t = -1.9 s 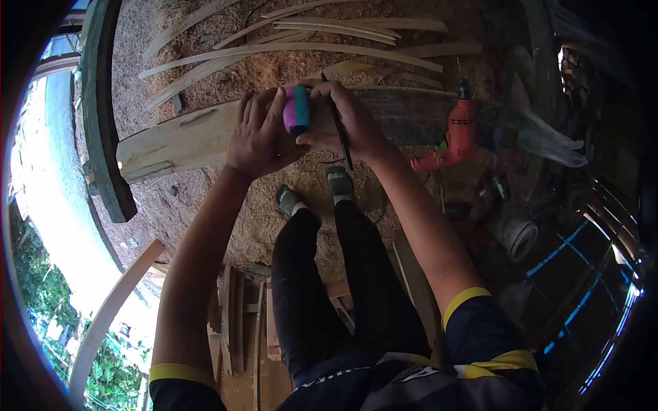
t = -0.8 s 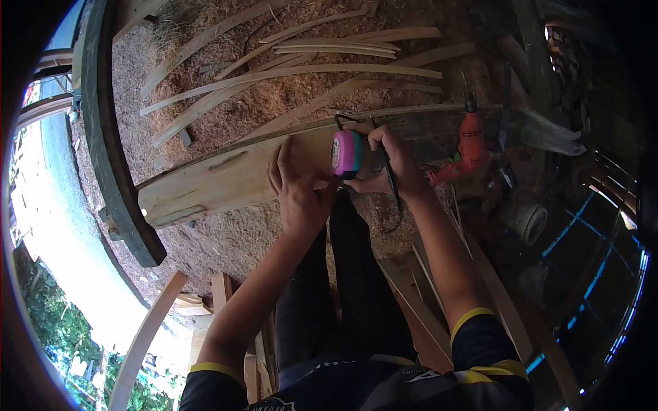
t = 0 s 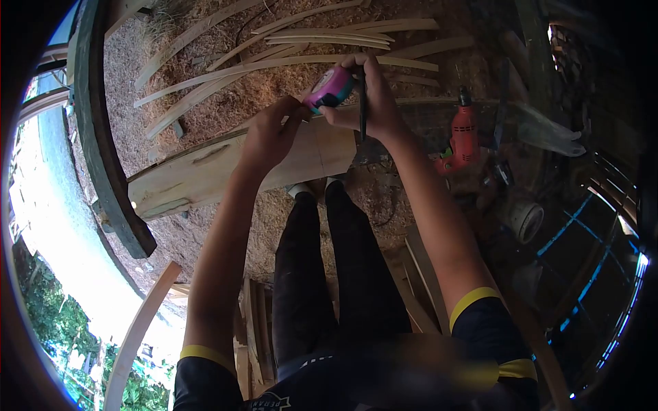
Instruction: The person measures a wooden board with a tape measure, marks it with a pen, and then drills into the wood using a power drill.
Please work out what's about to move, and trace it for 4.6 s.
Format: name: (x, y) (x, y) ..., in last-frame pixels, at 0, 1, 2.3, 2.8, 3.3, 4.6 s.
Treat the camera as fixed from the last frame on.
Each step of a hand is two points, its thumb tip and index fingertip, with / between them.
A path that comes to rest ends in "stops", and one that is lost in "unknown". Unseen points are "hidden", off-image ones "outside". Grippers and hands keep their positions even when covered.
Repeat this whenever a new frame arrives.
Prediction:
pink and teal tape measure: (331, 88) (340, 154) (330, 171) stops
black pen: (363, 103) (352, 185) (340, 202) (340, 202) (338, 204) (358, 145)
left hand: (301, 112)/(301, 111) (319, 110)/(320, 105) (309, 123)/(319, 116) (311, 123)/(320, 114) (311, 123)/(319, 114) (305, 121)/(295, 99)
right hand: (322, 111)/(342, 68) (329, 163)/(345, 137) (317, 180)/(337, 158) (313, 184)/(336, 157) (309, 190)/(335, 151) (328, 131)/(330, 113)

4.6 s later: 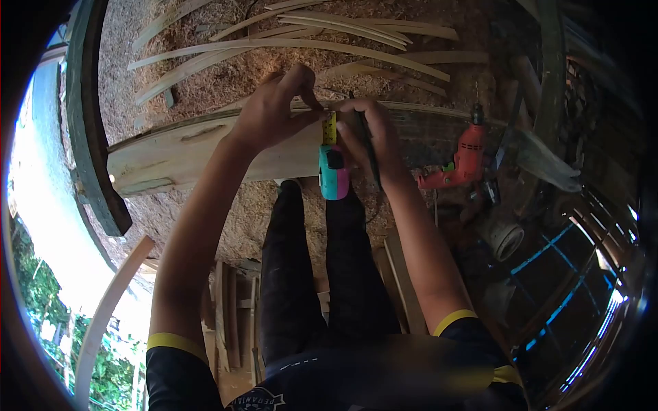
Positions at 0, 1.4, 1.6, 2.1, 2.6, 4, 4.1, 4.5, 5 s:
pink and teal tape measure: (333, 172) (348, 170) (347, 169) (349, 169) (352, 169) (358, 162) stops
black pen: (370, 149) (363, 123) (368, 114) (353, 85) (345, 99) (317, 83) (319, 82) (315, 86) (323, 79)
left hand: (316, 112)/(310, 87) (346, 188)/(324, 143) (344, 187)/(322, 143) (343, 185)/(320, 140) (343, 186)/(319, 144) stops
right hand: (340, 128)/(345, 109) (330, 114)/(321, 107) (320, 105)/(311, 95) (318, 116)/(316, 111) (318, 128)/(321, 119) (311, 121)/(315, 114) (312, 121)/(316, 115) (311, 122)/(316, 114) (313, 117)/(318, 112)

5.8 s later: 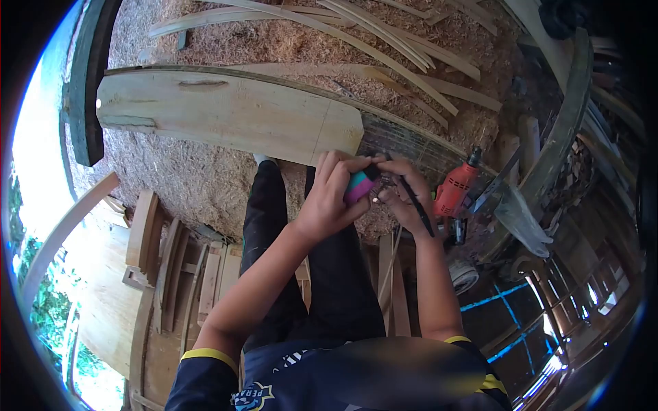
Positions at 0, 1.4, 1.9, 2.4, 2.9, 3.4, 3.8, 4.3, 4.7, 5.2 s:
pink and teal tape measure: (359, 185) (398, 161) stops
black pen: (414, 201) (376, 151) (364, 156) (365, 155) (366, 153) (366, 154) (365, 156) (366, 156) (368, 156) (357, 183)
light wooden board: (234, 113) (234, 113) (234, 113) (234, 113) (234, 113) (234, 113) (234, 113) (234, 113) (234, 113) (218, 113)
left hand: (363, 196)/(365, 161) (317, 73)/(303, 69) (317, 73)/(299, 68) (317, 74)/(297, 71) (316, 74)/(297, 70) (316, 74)/(297, 71) (316, 74)/(297, 71) (316, 74)/(297, 71) (315, 74)/(298, 71) (310, 87)/(303, 80)
right hand: (376, 191)/(378, 169) (344, 126)/(345, 112) (327, 127)/(338, 127) (327, 126)/(338, 127) (327, 126)/(338, 127) (326, 126)/(338, 127) (326, 125)/(338, 127) (332, 124)/(339, 127) (326, 127)/(338, 128) (328, 155)/(336, 162)

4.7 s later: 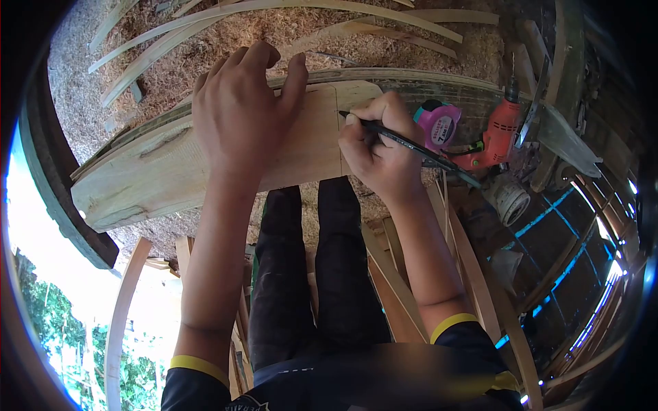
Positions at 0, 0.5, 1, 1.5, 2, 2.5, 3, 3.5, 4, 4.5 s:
black pen: (411, 145) (409, 183) (410, 180) (410, 178) (409, 179) (409, 180) (410, 180) (438, 145) (523, 163) (529, 114)
left hand: (295, 61)/(269, 67) (297, 83)/(283, 77) (298, 84)/(283, 86) (299, 84)/(281, 86) (299, 84)/(281, 87) (299, 84)/(282, 87) (300, 85)/(282, 88) (300, 100)/(291, 64) (383, 126)/(365, 79) (547, 141)/(537, 126)
right hand: (341, 123)/(359, 121) (361, 161)/(373, 165) (348, 165)/(361, 167) (348, 165)/(360, 167) (348, 165)/(363, 168) (346, 166)/(362, 168) (344, 167)/(364, 168) (394, 158)/(395, 165) (515, 180)/(509, 181) (532, 137)/(534, 135)

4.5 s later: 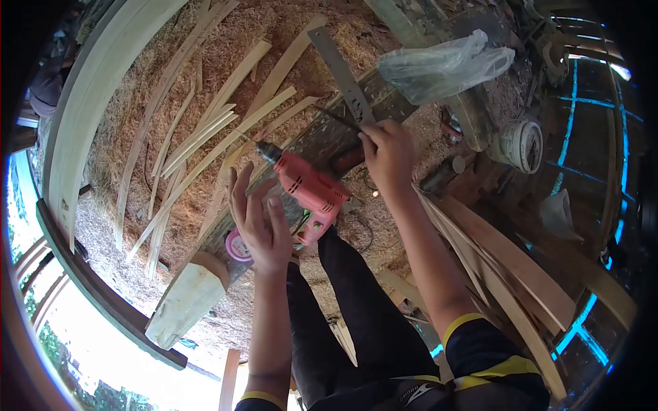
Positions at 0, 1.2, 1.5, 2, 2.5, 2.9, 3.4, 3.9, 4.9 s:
orange-red power drill: (308, 189) (308, 189) (309, 193) (369, 404) hidden outside outside (224, 384) (216, 374)
light wooden board: (188, 298) (188, 298) (188, 298) (188, 298) (188, 298) (188, 298) (188, 298) (188, 298) (180, 309)
left hand: (271, 197)/(271, 183) (228, 262)/(236, 243) (224, 330)/(233, 309) (314, 404)/(307, 395) (276, 405)/(272, 397) outside (193, 393)/(195, 394) (191, 335)/(186, 330) (188, 313)/(162, 292)
right hand: (363, 137)/(364, 132) (308, 214)/(321, 190) (307, 222)/(317, 197) outside/(373, 397) unknown

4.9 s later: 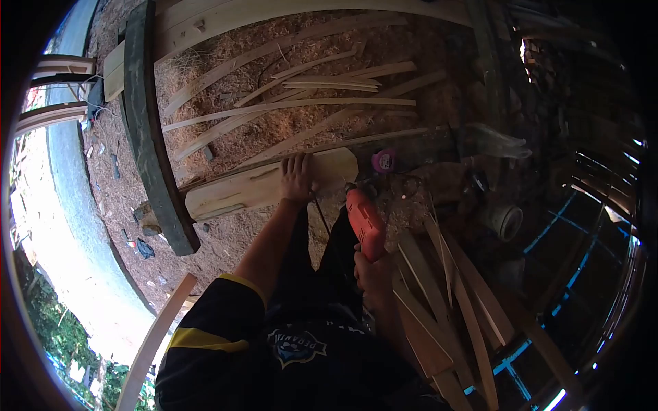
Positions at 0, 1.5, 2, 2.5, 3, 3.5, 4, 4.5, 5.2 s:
right hand: (358, 255)/(358, 251) (360, 246)/(359, 243) stops

